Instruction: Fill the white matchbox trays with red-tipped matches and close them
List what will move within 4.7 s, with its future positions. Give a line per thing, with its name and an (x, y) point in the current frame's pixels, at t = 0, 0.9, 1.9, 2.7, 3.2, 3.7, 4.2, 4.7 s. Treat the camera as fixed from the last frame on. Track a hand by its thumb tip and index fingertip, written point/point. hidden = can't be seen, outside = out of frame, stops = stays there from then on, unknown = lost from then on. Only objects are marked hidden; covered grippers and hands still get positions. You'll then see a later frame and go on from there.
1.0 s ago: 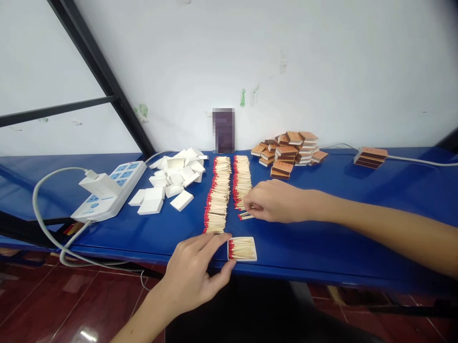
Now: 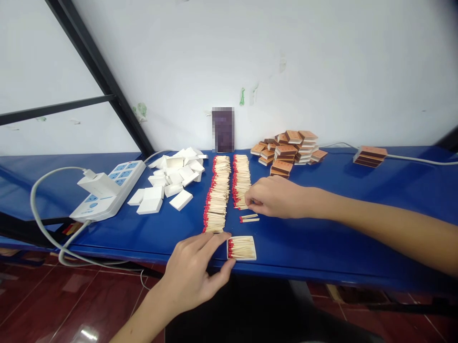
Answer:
right hand: (255, 204)/(256, 210) (255, 207)/(257, 212) (248, 204)/(251, 211) (251, 205)/(253, 213) (256, 206)/(260, 213) (256, 209)/(256, 215) (257, 215)/(259, 217) (261, 213)/(262, 217)

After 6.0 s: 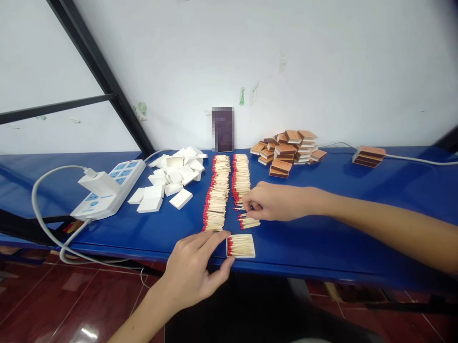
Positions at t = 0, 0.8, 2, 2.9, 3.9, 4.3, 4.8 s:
right hand: (252, 214)/(256, 218) (245, 217)/(258, 216) (246, 222)/(256, 217) (249, 226)/(259, 221) (260, 228)/(261, 224) stops

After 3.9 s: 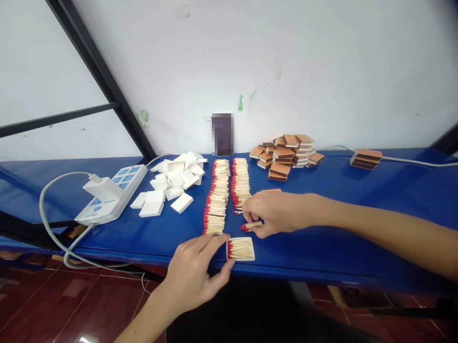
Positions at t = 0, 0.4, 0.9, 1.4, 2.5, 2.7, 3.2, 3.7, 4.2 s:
small bunch of red-tipped matches: (252, 226) (252, 225) (251, 225) (252, 227) (251, 221) (251, 221) (245, 224) (243, 246) (242, 247)
right hand: (259, 231)/(261, 227) (259, 230)/(258, 226) (260, 228)/(255, 227) (259, 227)/(264, 231) (258, 226)/(265, 225) (258, 227)/(265, 225) (252, 232)/(258, 226) (245, 251)/(258, 251) (249, 251)/(249, 253)

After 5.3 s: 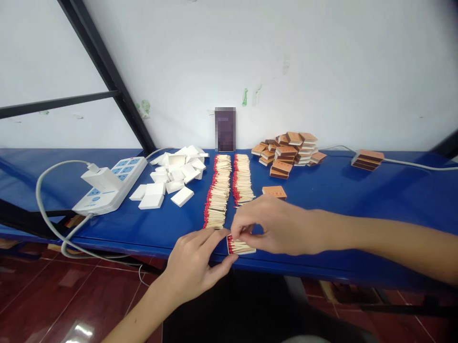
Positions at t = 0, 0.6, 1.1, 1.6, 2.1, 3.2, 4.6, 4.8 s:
right hand: (246, 236)/(240, 245) (247, 240)/(252, 243) (251, 245)/(256, 251) (249, 235)/(258, 239) (249, 208)/(254, 209) (250, 214)/(256, 214) stops

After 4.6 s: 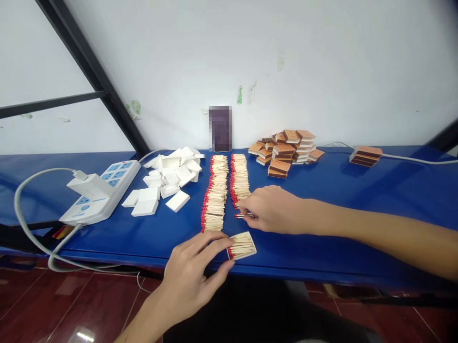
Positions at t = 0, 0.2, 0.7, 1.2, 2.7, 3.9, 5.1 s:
small bunch of red-tipped matches: (243, 215) (245, 217) (245, 213) (244, 212) (244, 212) (244, 212) (247, 225)
right hand: (248, 215)/(256, 218) (251, 215)/(256, 218) (250, 212)/(254, 213) (249, 204)/(252, 209) (247, 207)/(253, 211) (251, 214)/(249, 223) (247, 228)/(254, 223)

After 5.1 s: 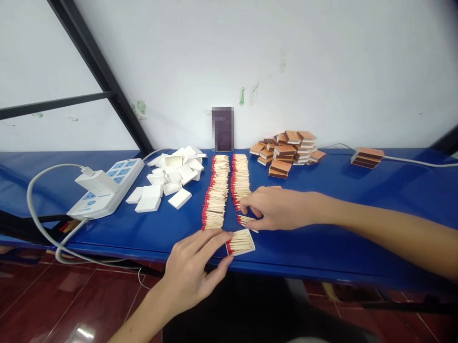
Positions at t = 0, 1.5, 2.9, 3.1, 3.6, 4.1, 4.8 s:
small bunch of red-tipped matches: (247, 222) (242, 241) stops
orange matchbox sleeve: hidden (273, 193) (273, 193) (273, 193) (273, 193) (273, 193) (264, 236)
left hand: (228, 255)/(233, 237) (228, 255)/(231, 230) (228, 255)/(233, 245) (227, 257)/(233, 249) (227, 255)/(233, 240) (226, 255)/(235, 243) (227, 255)/(232, 235)
right hand: (246, 225)/(254, 221) (252, 253)/(254, 247) (251, 244)/(256, 248) (250, 241)/(254, 243) (248, 239)/(254, 242) (283, 202)/(274, 192) (272, 252)/(269, 235)

